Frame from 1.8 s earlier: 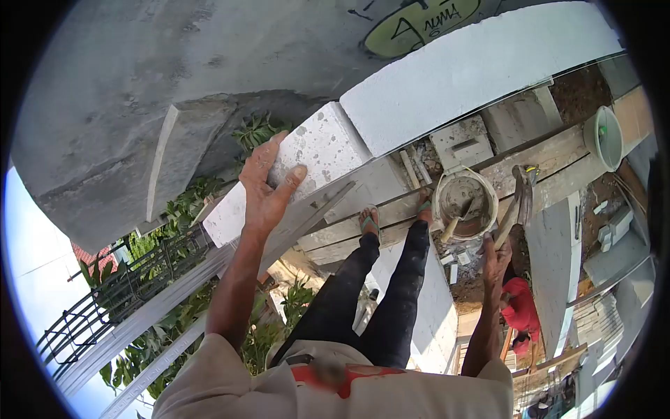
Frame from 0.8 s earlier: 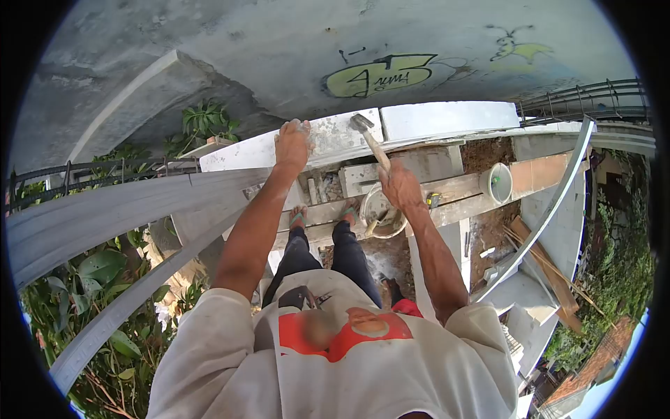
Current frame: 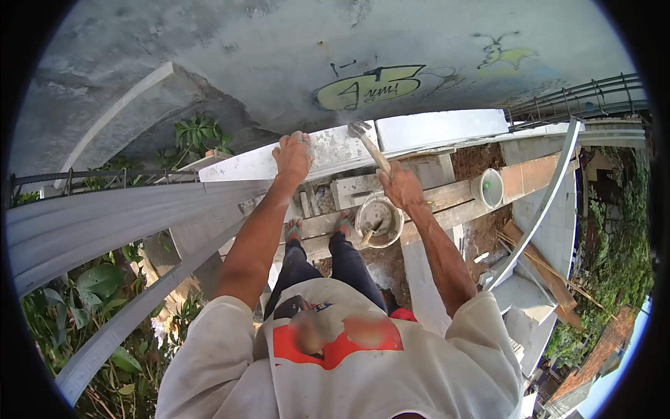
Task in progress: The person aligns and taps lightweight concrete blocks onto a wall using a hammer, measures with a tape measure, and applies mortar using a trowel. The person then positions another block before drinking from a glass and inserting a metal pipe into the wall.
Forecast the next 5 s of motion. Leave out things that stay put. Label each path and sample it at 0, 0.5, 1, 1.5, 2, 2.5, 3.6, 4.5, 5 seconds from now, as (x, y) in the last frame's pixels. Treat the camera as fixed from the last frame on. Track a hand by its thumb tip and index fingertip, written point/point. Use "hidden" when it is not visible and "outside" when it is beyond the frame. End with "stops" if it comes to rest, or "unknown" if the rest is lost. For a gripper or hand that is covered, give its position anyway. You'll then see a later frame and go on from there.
claw hammer with wooden handle: (373, 149) (374, 153) (329, 141) (310, 153) (312, 150) (410, 144) (381, 155) (332, 337) (350, 311)
large mortar-speckled white block: (295, 155) (291, 156) (280, 169) (290, 160) (290, 160) (300, 156) (293, 158) (292, 141) (292, 141)
left hand: (308, 156)/(307, 136) (309, 157)/(307, 134) (314, 196)/(317, 179) (244, 209)/(241, 181) (251, 210)/(239, 177) (333, 169)/(335, 146) (332, 184)/(340, 149) (322, 251)/(337, 231) (329, 262)/(326, 235)
right hand: (380, 173)/(392, 170) (380, 177)/(393, 177) (337, 167)/(350, 162) (328, 165)/(338, 156) (333, 166)/(344, 156) (410, 169)/(417, 168) (387, 178)/(399, 178) (321, 332)/(318, 334) (345, 313)/(336, 316)

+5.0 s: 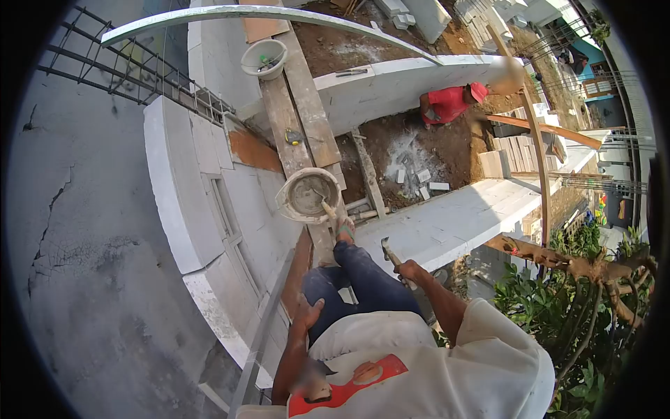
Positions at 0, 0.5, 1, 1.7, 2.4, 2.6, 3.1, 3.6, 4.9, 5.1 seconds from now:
claw hammer with wooden handle: (395, 260) (330, 148) (301, 120) (306, 124) stops
mortar bucket with wire handle: (311, 195) (311, 195) (311, 195) (311, 195) (321, 190) (332, 191) (343, 194) (337, 201) (313, 206) (313, 206)
left hand: (324, 301)/(302, 294) (319, 229)/(300, 220) (280, 195)/(268, 195) (283, 193)/(280, 200) (286, 194)/(290, 200) (304, 198)/(302, 199) (318, 200)/(317, 195) (319, 210)/(317, 204) (290, 171)/(285, 175) (290, 170)/(284, 174)
right hand: (394, 270)/(398, 277) (333, 160)/(335, 154) (313, 131)/(309, 123) (333, 167)/(322, 167) (334, 171)/(326, 168) (354, 175)/(354, 171) (398, 211)/(400, 212) (395, 219)/(396, 221) (334, 170)/(331, 169) (331, 170)/(328, 167)

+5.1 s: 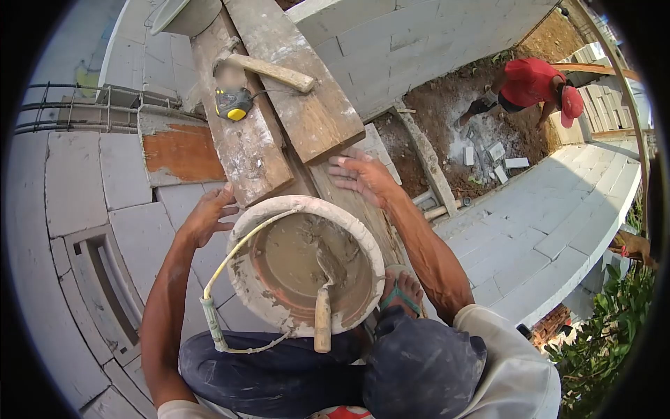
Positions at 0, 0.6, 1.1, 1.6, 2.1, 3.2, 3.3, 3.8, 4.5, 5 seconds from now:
small white block offcut: hidden hidden hidden hidden (473, 110) (359, 168) (353, 168) (333, 105) (175, 185) (182, 228)
left hand: (229, 184)/(234, 192) (233, 168)/(263, 168) (243, 178)/(262, 177) (244, 178)/(263, 178) (242, 177)/(264, 180) (243, 176)/(264, 177) (244, 177)/(264, 178) (208, 162)/(194, 156) (191, 197)/(186, 179) (160, 226)/(161, 219)
right hand: (343, 159)/(338, 155) (296, 180)/(297, 176) (324, 170)/(329, 166) (369, 169)/(369, 182) (435, 166)/(434, 169) (365, 184)/(375, 183) (358, 187)/(372, 183) (360, 144)/(385, 102) (204, 168)/(212, 126) (290, 155)/(301, 146)

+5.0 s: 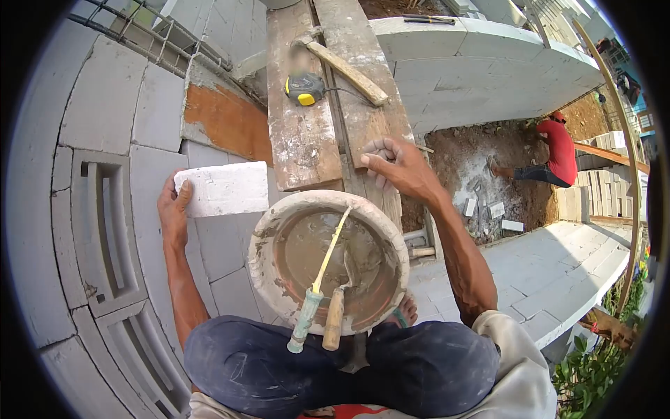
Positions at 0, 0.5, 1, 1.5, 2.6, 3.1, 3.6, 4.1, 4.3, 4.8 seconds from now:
mortar bucket with wire handle: (329, 262) (330, 263) (345, 265) (373, 274) stops
small white block offcut: (221, 190) (251, 203) (260, 212) (264, 212) (320, 194) (324, 186) (330, 183) (347, 169) stops
short orange wooden strip: hidden hidden hidden (411, 175) (411, 175) (411, 175) (411, 175) (421, 182) (422, 183) (420, 191)
wide wooden plank: (361, 79) (361, 79) (361, 79) (361, 79) (361, 79) (361, 79) (361, 79) (361, 79) (361, 79) (382, 76)
left hand: (191, 179)/(191, 172) (237, 195)/(238, 190) (237, 202)/(239, 200) (243, 193)/(248, 193) (311, 214)/(284, 184) (304, 197)/(284, 178) (304, 197)/(285, 179) (290, 207)/(273, 193) (273, 206)/(260, 207) (393, 171)/(425, 146)
right hand: (364, 157)/(369, 152) (382, 199)/(370, 216) (421, 248)/(407, 251) (454, 264)/(432, 271) (378, 213)/(373, 197) (352, 189)/(360, 180) (352, 190)/(364, 182) (393, 194)/(397, 182) (422, 188)/(425, 172) (409, 208)/(414, 191)

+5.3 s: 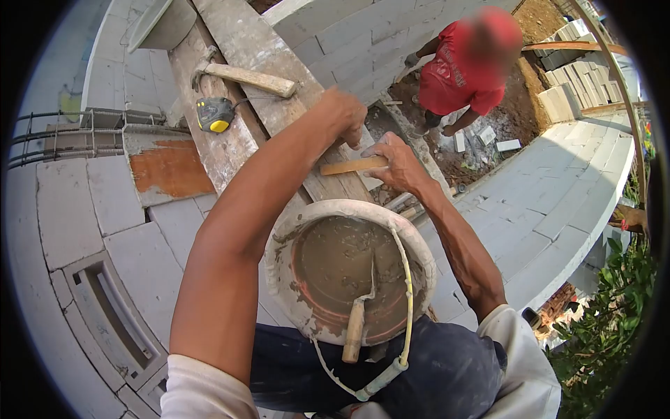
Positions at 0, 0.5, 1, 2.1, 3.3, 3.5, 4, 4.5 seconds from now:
short orange wooden strip: (354, 166) (357, 155) (349, 143) hidden hidden hidden hidden hidden
wide wooden plank: (267, 68) (265, 70) (265, 71) (264, 71) (266, 68) (260, 57) (256, 46) (256, 46)
left hand: (353, 150)/(346, 131) (350, 131)/(344, 126) (360, 135)/(347, 125) (356, 133)/(347, 126) (264, 198)/(252, 173) (266, 206)/(253, 174) (250, 377)/(259, 344) (256, 332)/(253, 330)
right hand: (372, 176)/(370, 154) (370, 151)/(382, 139) (358, 138)/(370, 130) (357, 136)/(351, 119) (331, 153)/(321, 147) (330, 160)/(328, 154) (352, 325)/(377, 288) (354, 401)/(360, 345)

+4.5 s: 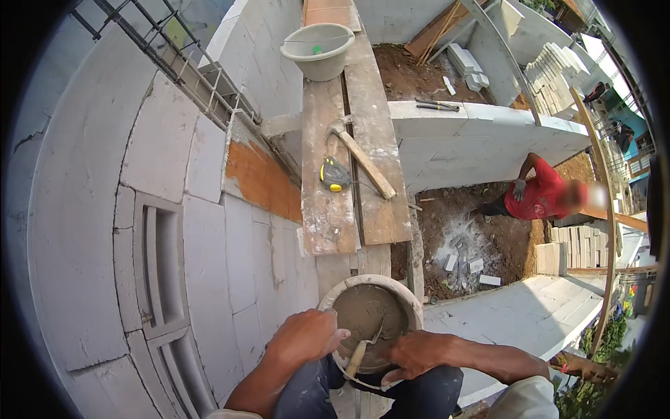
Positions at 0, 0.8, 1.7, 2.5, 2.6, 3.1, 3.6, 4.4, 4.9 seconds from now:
left hand: (346, 333)/(329, 332) outside/(310, 415) outside outside outside unknown
right hand: (384, 384)/(385, 359) outside outside outside outside unknown

